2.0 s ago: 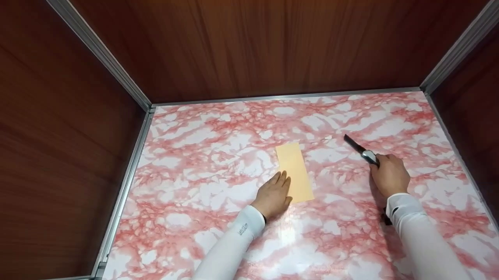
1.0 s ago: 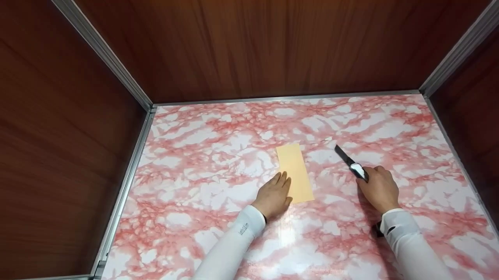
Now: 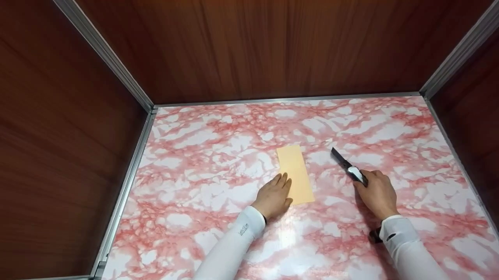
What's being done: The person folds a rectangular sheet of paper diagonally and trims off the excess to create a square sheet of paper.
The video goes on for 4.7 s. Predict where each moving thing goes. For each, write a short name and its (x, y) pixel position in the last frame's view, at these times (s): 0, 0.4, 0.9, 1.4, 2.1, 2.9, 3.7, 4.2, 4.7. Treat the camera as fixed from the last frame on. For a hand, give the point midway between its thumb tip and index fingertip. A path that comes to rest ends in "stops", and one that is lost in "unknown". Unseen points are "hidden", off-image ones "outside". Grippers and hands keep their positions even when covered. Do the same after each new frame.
yellow folded paper sheet: (295, 175) (295, 175) (295, 175) (295, 175) (295, 174) (294, 174) (284, 178) stops
black and white utility knife: (353, 171) (345, 174) (332, 184) (333, 189) (332, 190) (332, 190) (329, 201) (324, 200) (323, 196)
left hand: (295, 187) (295, 187) (296, 189) (295, 191) (297, 192) (295, 186) (280, 184) (281, 183) (286, 187)
right hand: (361, 174) (353, 177) (342, 187) (341, 192) (341, 192) (341, 193) (340, 201) (335, 199) (334, 197)

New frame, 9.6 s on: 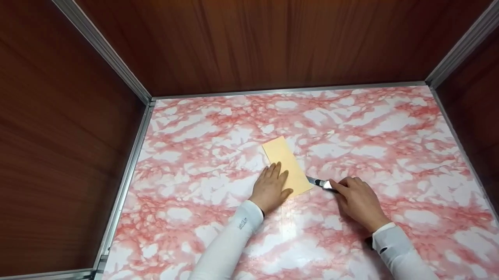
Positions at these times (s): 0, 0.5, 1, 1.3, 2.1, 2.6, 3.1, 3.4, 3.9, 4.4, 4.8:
black and white utility knife: (325, 184) (327, 183) (322, 184) (321, 185) (320, 184) (322, 183) (326, 183) (322, 181) (318, 179) (318, 177) (323, 176)
right hand: (336, 185) (338, 185) (333, 185) (331, 186) (331, 185) (334, 184) (337, 183) (333, 182) (327, 179) (328, 178) (334, 176)

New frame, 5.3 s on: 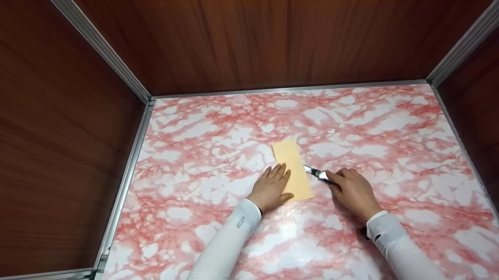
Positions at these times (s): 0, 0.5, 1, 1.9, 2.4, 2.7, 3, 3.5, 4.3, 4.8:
black and white utility knife: (321, 175) (319, 176) (318, 175) (325, 174) (324, 174) (321, 172) (318, 169) (318, 169) (322, 169) (316, 165)
right hand: (331, 176) (328, 175) (327, 176) (335, 174) (334, 175) (330, 173) (327, 170) (327, 169) (330, 170) (324, 166)

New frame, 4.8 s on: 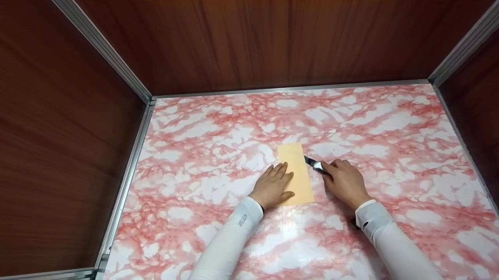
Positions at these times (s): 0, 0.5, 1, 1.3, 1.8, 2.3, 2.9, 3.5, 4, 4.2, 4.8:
black and white utility knife: (317, 165) (316, 164) (325, 162) (332, 161) (331, 163) (330, 167) (329, 168) (330, 169) (337, 175) (339, 177) (339, 185)
right hand: (325, 166) (324, 164) (333, 162) (340, 162) (340, 164) (338, 169) (338, 168) (339, 170) (346, 175) (349, 178) (350, 185)

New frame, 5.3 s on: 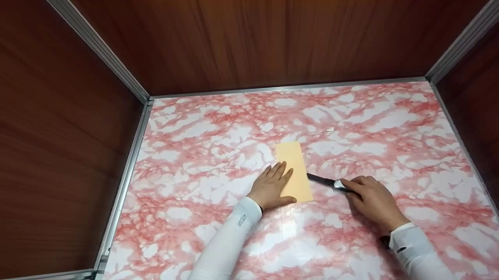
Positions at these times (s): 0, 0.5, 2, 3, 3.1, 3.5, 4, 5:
black and white utility knife: (337, 184) (339, 184) (339, 185) (322, 167) (321, 165) (316, 158) (313, 153) (316, 150)
right hand: (349, 184) (349, 183) (349, 185) (331, 168) (330, 166) (324, 158) (321, 153) (324, 149)

